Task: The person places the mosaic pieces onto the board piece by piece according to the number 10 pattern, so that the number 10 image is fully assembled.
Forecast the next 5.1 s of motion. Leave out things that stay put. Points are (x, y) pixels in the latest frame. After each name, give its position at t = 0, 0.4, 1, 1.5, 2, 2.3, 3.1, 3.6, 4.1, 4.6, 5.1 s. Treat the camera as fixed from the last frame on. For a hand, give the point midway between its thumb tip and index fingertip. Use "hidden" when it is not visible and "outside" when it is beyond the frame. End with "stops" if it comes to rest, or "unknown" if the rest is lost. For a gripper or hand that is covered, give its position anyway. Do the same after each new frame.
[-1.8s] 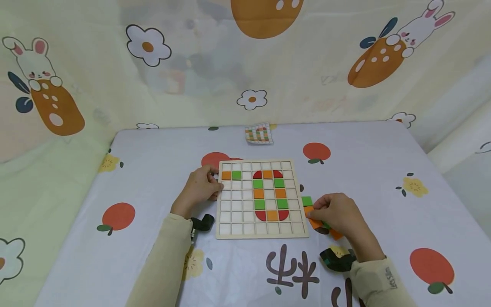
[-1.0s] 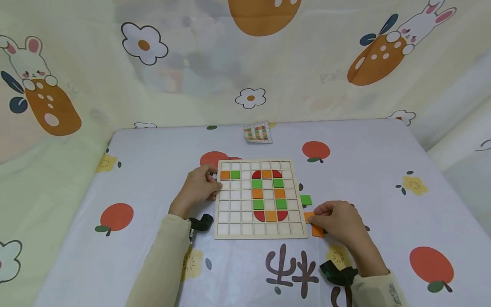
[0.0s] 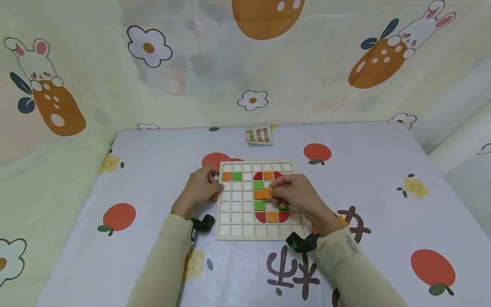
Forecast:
orange square tile: (268, 194) (249, 186) (238, 183) stops
green square tile: (307, 202) (307, 202) (307, 202) (307, 202) (307, 202) (307, 202) (306, 202) (307, 201) (294, 195) (256, 193) (240, 194)
right hand: (277, 188) (259, 181) (247, 180) (246, 180) (248, 179) (270, 179) (315, 200) (315, 198) (303, 189) (266, 188) (250, 188)

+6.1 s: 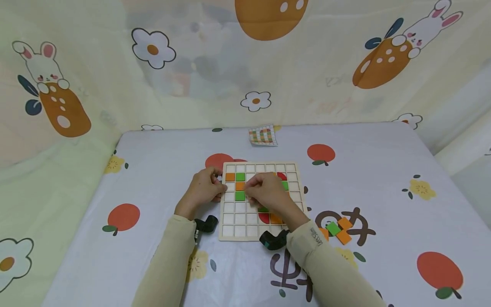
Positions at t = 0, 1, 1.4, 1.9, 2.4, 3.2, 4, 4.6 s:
orange square tile: (345, 223) (344, 223) (343, 223) (329, 214) (292, 205) (250, 203) (240, 206) (240, 207)
right hand: (253, 189) (348, 218) (347, 222) (335, 209) (301, 199) (261, 198) (251, 201) (251, 201)

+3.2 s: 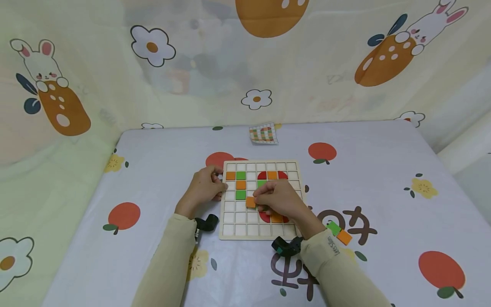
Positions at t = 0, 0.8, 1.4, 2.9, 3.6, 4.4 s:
orange square tile: (251, 202) (241, 205) stops
green square tile: (334, 228) (334, 228) (334, 228) (333, 232) (332, 230) (299, 220)
right hand: (261, 197) (252, 200) (252, 200) (336, 224) (337, 226) (307, 214)

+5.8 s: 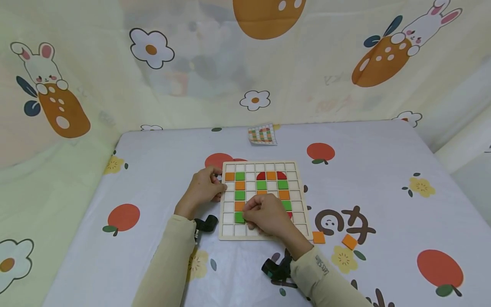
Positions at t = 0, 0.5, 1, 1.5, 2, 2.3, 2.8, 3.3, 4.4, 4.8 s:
orange square tile: (318, 237) (318, 237) (318, 237) (318, 236) (319, 237) (318, 239) (297, 231) (265, 219) (251, 218) (251, 217)
right hand: (251, 212) (254, 210) (308, 216) (323, 235) (323, 237) (322, 236) (304, 225) (275, 213) (263, 211) (293, 204)

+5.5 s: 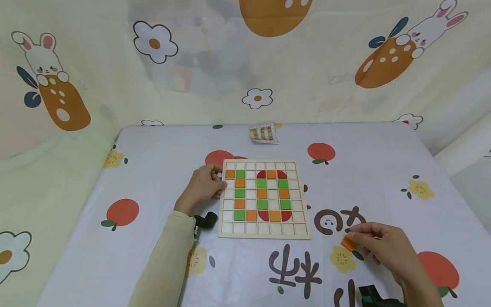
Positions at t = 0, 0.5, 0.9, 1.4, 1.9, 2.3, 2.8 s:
orange square tile: (348, 243) (348, 243) (335, 237) (290, 224) (252, 215) (233, 212) (229, 213)
right hand: (352, 230) (351, 240) (339, 229) (297, 216) (260, 210) (243, 206) (240, 207)

